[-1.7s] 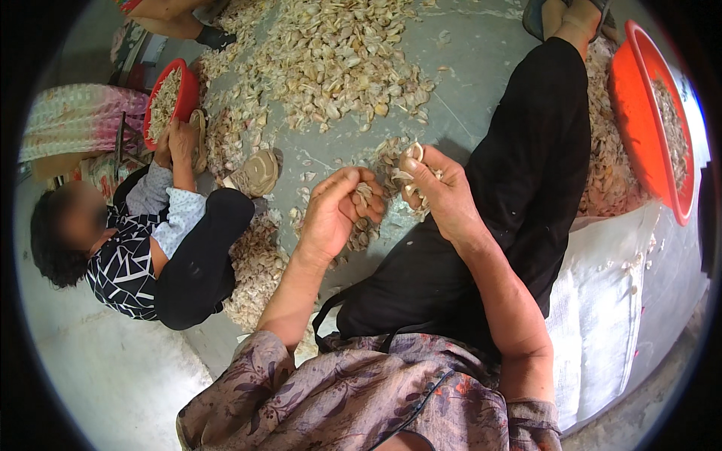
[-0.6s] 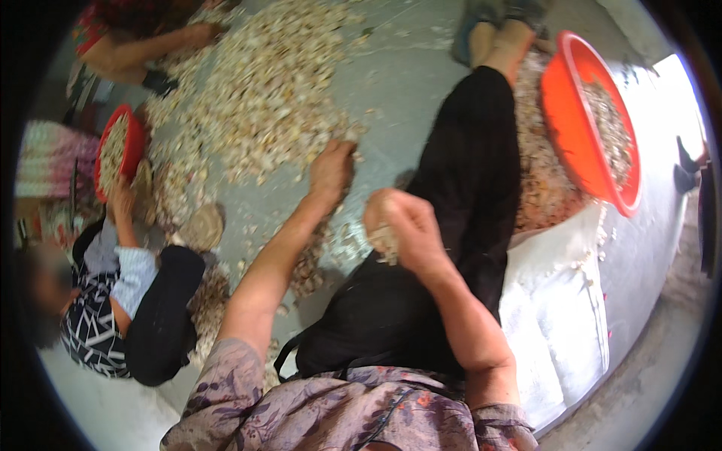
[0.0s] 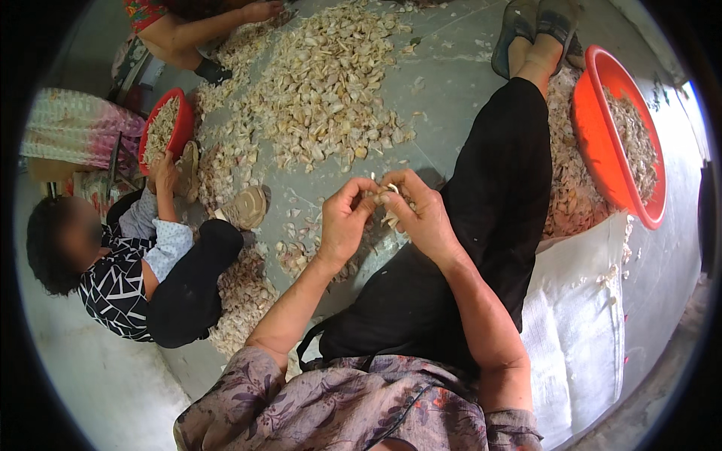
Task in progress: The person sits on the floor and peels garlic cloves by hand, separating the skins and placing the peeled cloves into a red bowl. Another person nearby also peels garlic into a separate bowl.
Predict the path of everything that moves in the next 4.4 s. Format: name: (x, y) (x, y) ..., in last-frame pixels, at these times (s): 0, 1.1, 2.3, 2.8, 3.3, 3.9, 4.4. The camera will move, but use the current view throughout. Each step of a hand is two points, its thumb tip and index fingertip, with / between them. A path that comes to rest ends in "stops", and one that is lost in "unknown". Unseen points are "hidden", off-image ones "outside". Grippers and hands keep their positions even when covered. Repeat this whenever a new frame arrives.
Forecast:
handful of garlic pieces: (395, 212) (390, 207) (391, 198) (399, 208) (405, 229) (404, 239) (394, 239)
garlic clove: hidden hidden (372, 195) (383, 209) (380, 210) (375, 217) (354, 215)
left hand: (378, 195)/(377, 194) (380, 177)/(385, 167) (376, 208)/(376, 191) (374, 208)/(380, 204) (367, 207)/(373, 198) (378, 223)/(373, 216) (362, 213)/(360, 204)
right hand: (389, 191)/(389, 187) (380, 209)/(391, 212) (370, 207)/(384, 198) (374, 209)/(387, 215) (387, 201)/(391, 209) (385, 202)/(387, 226) (379, 209)/(381, 218)

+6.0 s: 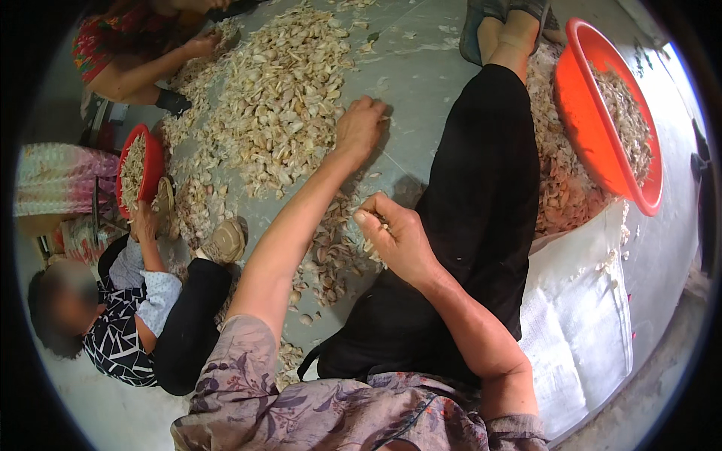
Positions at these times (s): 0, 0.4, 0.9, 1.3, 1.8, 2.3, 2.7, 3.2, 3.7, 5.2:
handful of garlic pieces: (377, 239) (374, 231) (397, 208) (376, 220) (448, 246) hidden hidden hidden hidden hidden
garlic clove: hidden hidden (355, 162) (334, 229) hidden hidden hidden hidden hidden hidden
garlic clove: hidden hidden hidden hidden hidden hidden (350, 145) (355, 147) (340, 195) (331, 225)
left hand: (382, 117)/(383, 113) (355, 115)/(357, 103) (351, 145)/(356, 141) (333, 211)/(337, 203) (343, 232)/(351, 234) (326, 182)/(324, 170) (345, 165)/(353, 152) (360, 153)/(359, 146) (333, 196)/(336, 194) (321, 205)/(330, 206)
right hand: (360, 218)/(368, 216) (356, 220)/(364, 221) (378, 198)/(383, 185) (362, 220)/(362, 212) (450, 220)/(448, 204) (595, 78)/(611, 52) (356, 221)/(362, 216) (354, 210)/(363, 207) (338, 203)/(352, 201) (329, 219)/(343, 216)

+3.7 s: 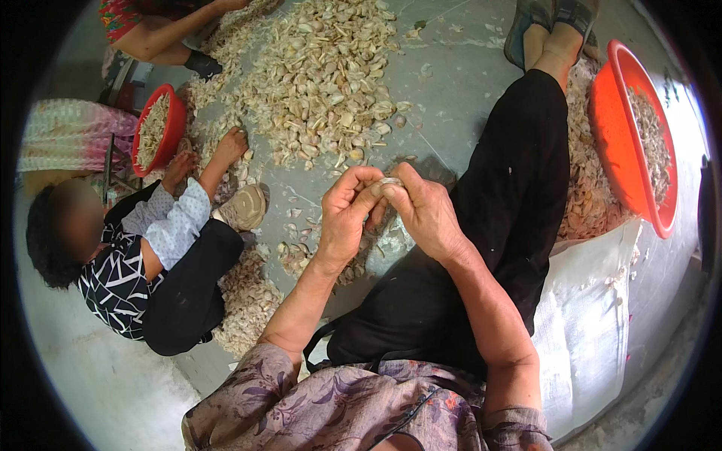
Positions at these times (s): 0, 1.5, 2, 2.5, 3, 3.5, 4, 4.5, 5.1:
garlic clove: (387, 183) (375, 213) (368, 211) (360, 218) hidden hidden hidden hidden hidden
garlic clove: hidden hidden hidden hidden hidden (368, 178) (368, 193) (388, 189) hidden
left hand: (381, 183)/(383, 181) (367, 191)/(376, 193) (371, 215)/(369, 206) (360, 222)/(360, 213) (364, 158)/(367, 143) (366, 179)/(368, 173) (368, 197)/(367, 188) (377, 209)/(375, 204) (397, 129)/(397, 120)
right hand: (384, 191)/(397, 190) (375, 206)/(388, 205) (379, 202)/(385, 214) (372, 209)/(377, 222) (388, 199)/(381, 201) (378, 194)/(385, 186) (380, 199)/(381, 190) (399, 174)/(392, 189) (384, 186)/(384, 195)

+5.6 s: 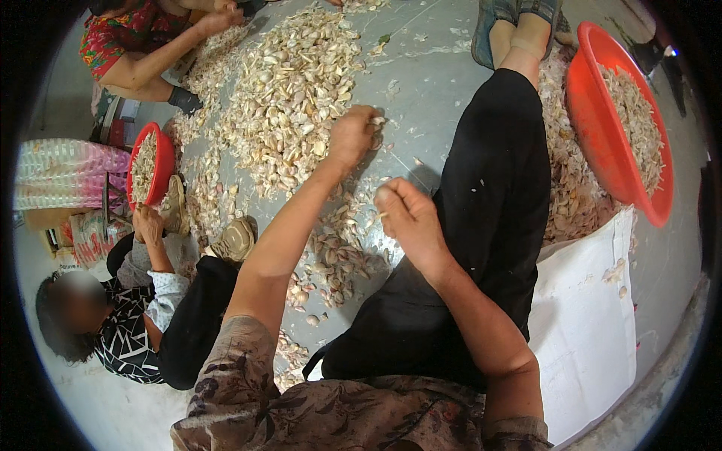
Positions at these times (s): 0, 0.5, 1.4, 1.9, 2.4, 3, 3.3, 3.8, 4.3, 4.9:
garlic clove: (376, 121) (353, 213) (348, 210) hidden hidden hidden hidden hidden hidden hidden
purplish garlic clove: hidden hidden hidden hidden (356, 211) (338, 227) (339, 227) (348, 231) (344, 228) (361, 235)
small bunch of garlic pieces: hidden hidden hidden hidden (397, 210) (381, 222) (381, 225) (373, 223) (369, 229) (374, 240)
left hand: (370, 126)/(369, 118) (352, 219)/(356, 211) (341, 201)/(352, 199) (376, 148)/(378, 138) (342, 215)/(352, 200) (325, 227)/(333, 212) (332, 231)/(339, 214) (346, 240)/(344, 220) (346, 237)/(340, 220) (348, 244)/(358, 226)
right hand: (381, 195)/(379, 204) (358, 219)/(369, 219) (365, 218)/(366, 217) (388, 190)/(383, 194) (382, 211)/(378, 190) (381, 213)/(365, 209) (376, 216)/(364, 213) (355, 240)/(355, 226) (361, 235)/(356, 216) (359, 244)/(362, 227)

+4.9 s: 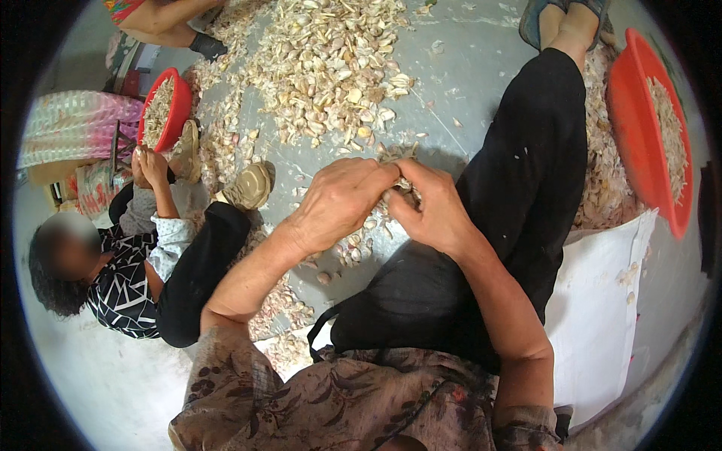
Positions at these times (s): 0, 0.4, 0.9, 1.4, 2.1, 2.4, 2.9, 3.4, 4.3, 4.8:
purplish garlic clove: (395, 184) (386, 181) (376, 178) (376, 186) (387, 179) (374, 195) (347, 190) hidden hidden hidden
large white garlic clove: hidden hidden hidden hidden hidden hidden hidden hidden (399, 188) (386, 180)
small bunch of garlic pieces: (407, 192) (405, 189) (402, 185) (398, 182) (414, 179) (423, 171) (435, 159) (460, 169) hidden hidden
left hand: (379, 192)/(393, 173) (380, 193)/(389, 177) (377, 181)/(386, 173) (372, 187)/(374, 179) (380, 181)/(380, 168) (365, 191)/(373, 190) (354, 185)/(355, 178) (385, 121)/(387, 109) (384, 191)/(387, 181) (381, 186)/(374, 168)
right hand: (391, 194)/(395, 177) (391, 195)/(388, 184) (396, 177)/(389, 175) (379, 189)/(384, 189) (389, 182)/(403, 179) (378, 201)/(394, 195) (431, 154)/(426, 153) (466, 129)/(450, 143) (403, 174)/(400, 191) (381, 198)/(401, 194)

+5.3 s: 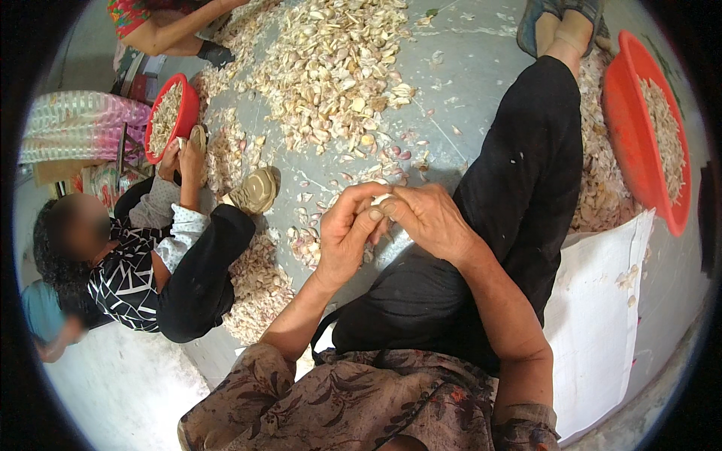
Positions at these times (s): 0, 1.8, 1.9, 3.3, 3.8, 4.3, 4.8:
large white garlic clove: (381, 201) (364, 227) (368, 230) hidden hidden hidden hidden
slender garlic clove: hidden hidden hidden (376, 179) (389, 195) (382, 201) (389, 191)
left hand: (377, 206)/(383, 189) (348, 211)/(361, 216) (354, 212)/(362, 214) (375, 182)/(377, 176) (390, 202)/(375, 174) (392, 219)/(386, 185) (387, 201)/(388, 185)
right hand: (383, 204)/(393, 207) (382, 208)/(384, 213) (376, 217)/(385, 221) (405, 170)/(413, 176) (397, 179)/(399, 190) (396, 188)/(403, 205) (396, 188)/(395, 212)

